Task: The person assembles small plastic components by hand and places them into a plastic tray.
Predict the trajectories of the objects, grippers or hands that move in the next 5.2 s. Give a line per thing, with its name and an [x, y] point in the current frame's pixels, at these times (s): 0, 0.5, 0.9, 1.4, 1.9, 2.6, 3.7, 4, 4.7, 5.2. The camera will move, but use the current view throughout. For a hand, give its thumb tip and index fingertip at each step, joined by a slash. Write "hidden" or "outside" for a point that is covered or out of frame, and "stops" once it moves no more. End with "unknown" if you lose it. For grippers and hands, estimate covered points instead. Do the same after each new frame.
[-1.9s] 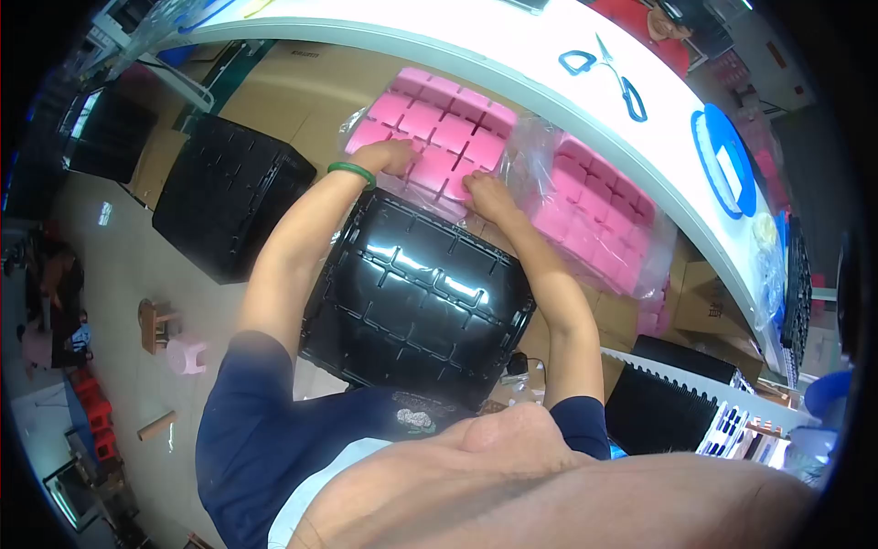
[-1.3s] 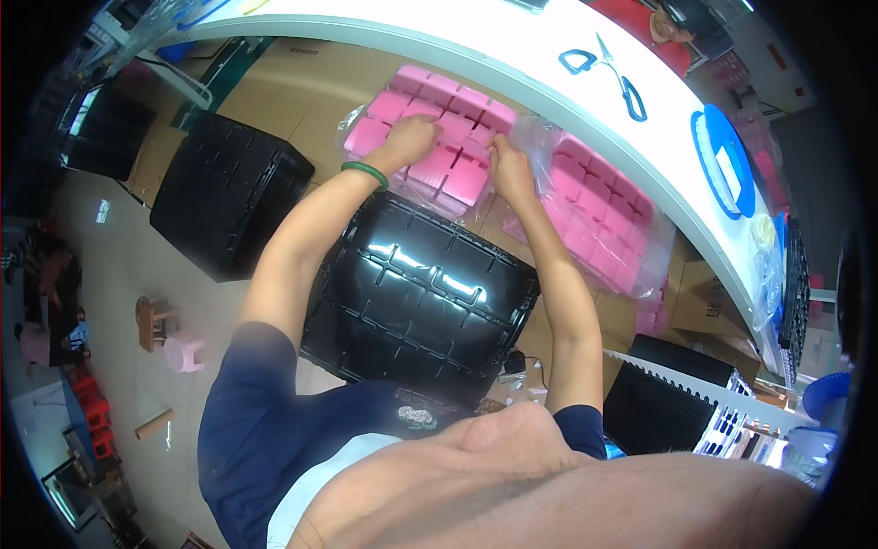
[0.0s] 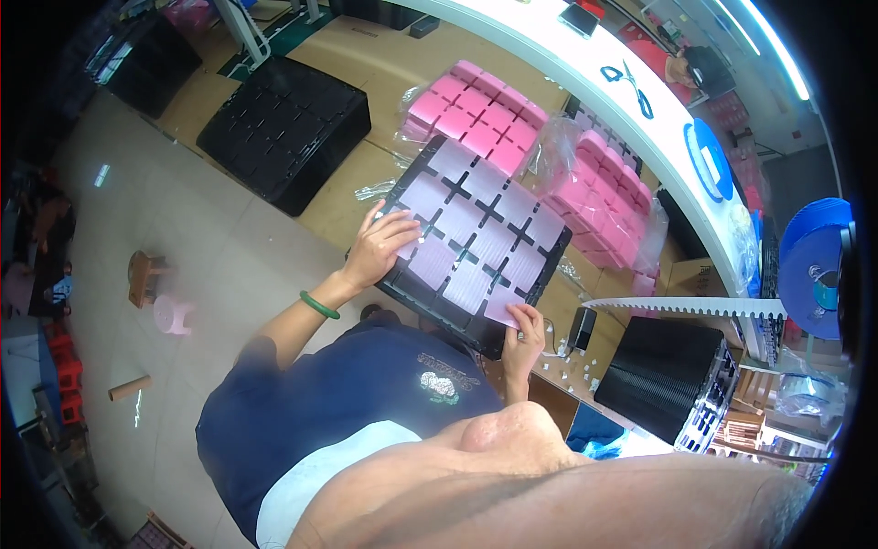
pink slotted foam sheet: [475, 233] [471, 242] [464, 245] [464, 243] [459, 241] [463, 238] [460, 245] stops
left hand: [397, 241]/[418, 234] [385, 254]/[405, 246] [372, 265]/[392, 244] [427, 307]/[443, 294] [420, 311]/[441, 293] [381, 272]/[373, 268] [443, 185]/[450, 165] [443, 163]/[449, 137] [444, 168]/[454, 149] [435, 165]/[443, 138]
right hand: [513, 327]/[511, 309] [508, 338]/[506, 321] [509, 346]/[503, 327] [491, 334]/[484, 316] [489, 337]/[483, 324] [494, 345]/[490, 334] [545, 249]/[543, 231] [545, 238]/[563, 219] [539, 236]/[550, 225] [528, 235]/[546, 218]

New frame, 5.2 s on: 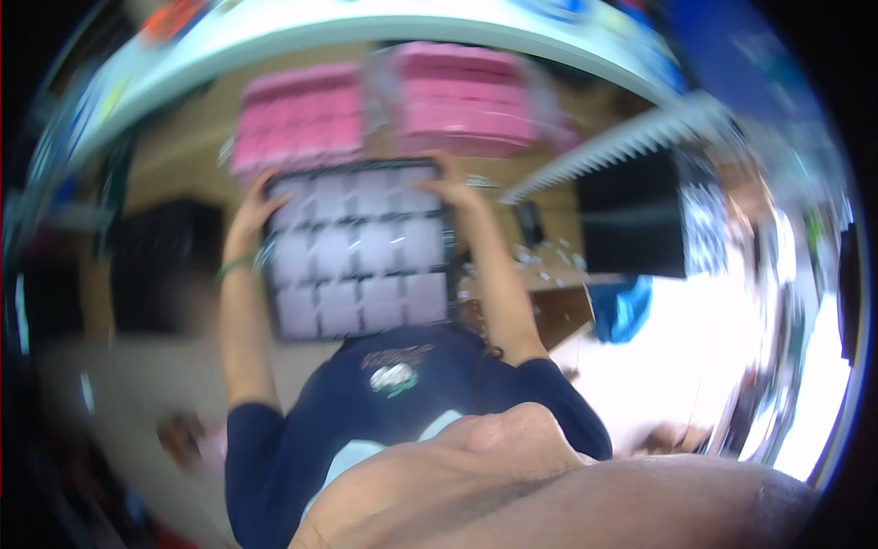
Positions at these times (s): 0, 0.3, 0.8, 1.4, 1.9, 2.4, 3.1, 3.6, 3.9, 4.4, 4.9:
left hand: [287, 200]/[277, 171] [278, 198]/[274, 170] [267, 274]/[247, 252] [287, 312]/[268, 280] [290, 302]/[266, 267] [296, 297]/[271, 269] [283, 280]/[262, 261] [282, 296]/[270, 280] [284, 301]/[271, 283] [284, 306]/[265, 282] [279, 294]/[267, 279]
right hand: [412, 187]/[417, 159] [402, 185]/[411, 160] [413, 263]/[456, 219] [413, 300]/[448, 255] [410, 298]/[450, 251] [410, 304]/[453, 257] [410, 302]/[449, 254] [413, 293]/[449, 244] [413, 294]/[449, 242] [422, 296]/[445, 246] [420, 299]/[444, 247]

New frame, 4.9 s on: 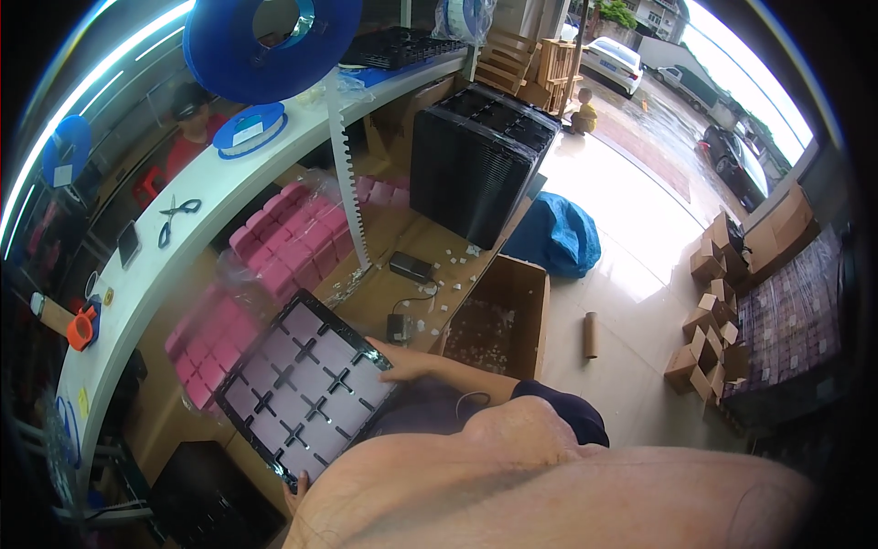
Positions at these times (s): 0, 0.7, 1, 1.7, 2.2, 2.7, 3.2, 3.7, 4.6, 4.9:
pink slotted foam sheet: [305, 387] [305, 387] [303, 388] [300, 386] [307, 388] [306, 393] [306, 396] [307, 390] outside hidden
black plastic tray: [305, 388] [303, 386] [302, 385] [301, 383] [307, 386] [305, 388] [305, 390] [304, 379] outside [144, 526]
left hand: [296, 469]/[283, 467] [305, 474]/[279, 466] [307, 474]/[274, 467] [290, 462]/[284, 460] [235, 427]/[238, 434] [224, 423]/[227, 427] [231, 410]/[225, 411] [247, 453]/[236, 456] outside [181, 525]/[171, 521]
right hand: [381, 388]/[365, 339] [381, 386]/[365, 338] [379, 393]/[366, 342] [362, 387]/[359, 335] [297, 334]/[299, 288] [296, 324]/[293, 300] [294, 327]/[292, 304] [328, 336]/[335, 301] [388, 324]/[383, 318] [376, 326]/[373, 320]

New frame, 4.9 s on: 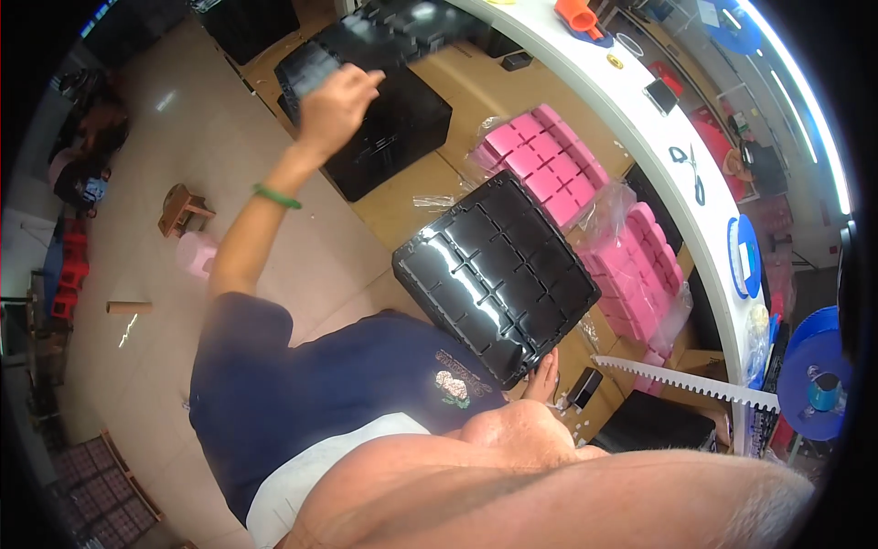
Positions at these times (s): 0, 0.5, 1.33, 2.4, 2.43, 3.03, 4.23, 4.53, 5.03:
black plastic tray: [377, 48] [360, 103] [369, 102] stops
white strip of adhesive tabs: [689, 382] [689, 382] [691, 377] [672, 343] [671, 342] [649, 359] [629, 389] [629, 382] [626, 391]
small white adhesive tab: hidden hidden hidden [529, 355] [528, 355] [500, 360] hidden hidden hidden
left hand: [373, 95]/[379, 83] [375, 154]/[378, 144] [393, 164]/[395, 139] [541, 344]/[537, 343] [539, 344]/[535, 342] [510, 327]/[513, 327] [487, 363]/[509, 344] [482, 361]/[497, 352] [482, 368]/[498, 358]
right hand: [551, 358]/[552, 350] [563, 372]/[571, 366] [610, 368]/[629, 380] [528, 365]/[532, 363] [528, 366]/[532, 365] [504, 364]/[507, 364] [516, 370]/[524, 363] [517, 360]/[522, 356] [508, 364]/[513, 359]

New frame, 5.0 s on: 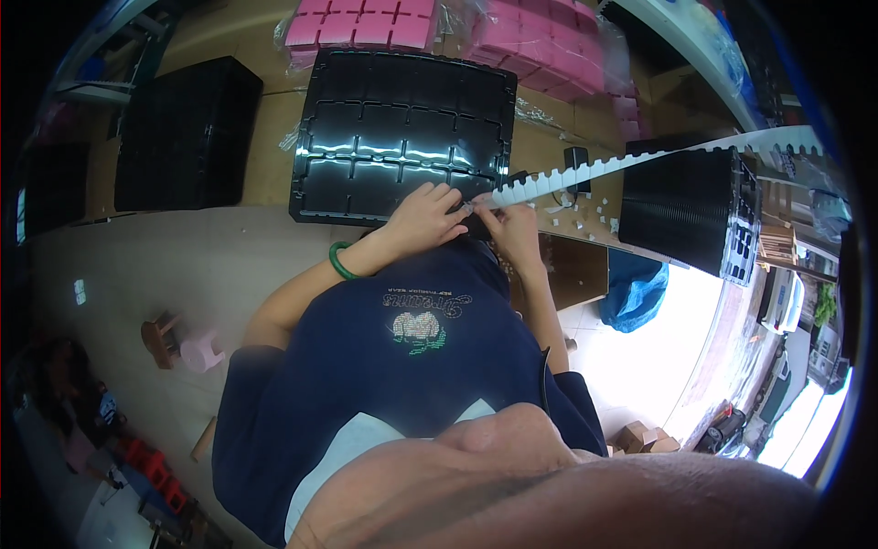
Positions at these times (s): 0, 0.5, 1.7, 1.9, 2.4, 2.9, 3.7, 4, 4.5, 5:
white strip of adhesive tabs: [617, 163] [615, 180] [613, 122] [612, 117] [617, 124] [583, 110] [558, 129] [570, 139] [566, 144] [547, 137]
small white adhesive tab: hidden [477, 205] [485, 95] [485, 95] [485, 93] hidden hidden hidden hidden hidden
small white adhesive tab: hidden hidden hidden hidden hidden hidden [410, 119] [351, 67] [351, 67] hidden
left hand: [460, 231]/[467, 212] [450, 215]/[450, 209] [442, 219]/[448, 226] [444, 217]/[451, 225] [442, 219]/[445, 226] [428, 208]/[422, 206] [401, 216]/[394, 218] [406, 226]/[399, 228] [404, 226]/[398, 229] [392, 215]/[388, 218]
right hand: [481, 208]/[483, 199] [481, 213]/[480, 202] [493, 90]/[494, 87] [491, 90]/[494, 88] [493, 93]/[495, 93] [556, 233]/[558, 225] [418, 114]/[417, 117] [357, 62]/[360, 60] [353, 63]/[356, 60] [562, 213]/[563, 209]

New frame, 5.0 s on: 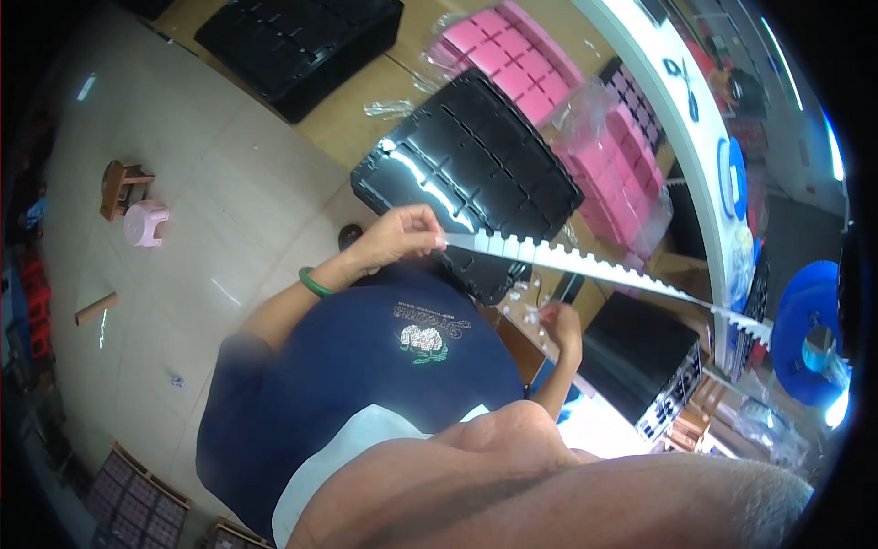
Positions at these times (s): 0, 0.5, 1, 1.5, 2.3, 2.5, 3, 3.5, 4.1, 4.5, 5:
white strip of adhesive tabs: [610, 272] [602, 285] [587, 295] [588, 301] [654, 304] [692, 317] stops
pink slotted foam sheet: [508, 59] [508, 59] [508, 59] [508, 59] [508, 59] [508, 59] [508, 59] [521, 63] [503, 59] [503, 63] [533, 68]
small white adhesive tab: hidden [475, 260] [434, 204] [398, 182] hidden hidden hidden hidden hidden hidden hidden
left hand: [441, 240]/[435, 239] [438, 257]/[434, 252] [406, 264]/[401, 259] [413, 275]/[408, 268] [546, 271]/[554, 257] [557, 241]/[581, 209] [472, 82]/[489, 77] [513, 103]/[531, 78] [505, 78]/[507, 74] [510, 79]/[510, 73] [512, 55]/[542, 52]
right hand: [542, 317]/[544, 314] [477, 255]/[471, 245] [446, 202]/[444, 203] [405, 178]/[409, 173] [592, 307]/[598, 307] [575, 299]/[579, 300] [525, 124]/[532, 117] [553, 105]/[549, 103] [515, 89]/[518, 91] [513, 81]/[518, 84] [580, 106]/[580, 101]

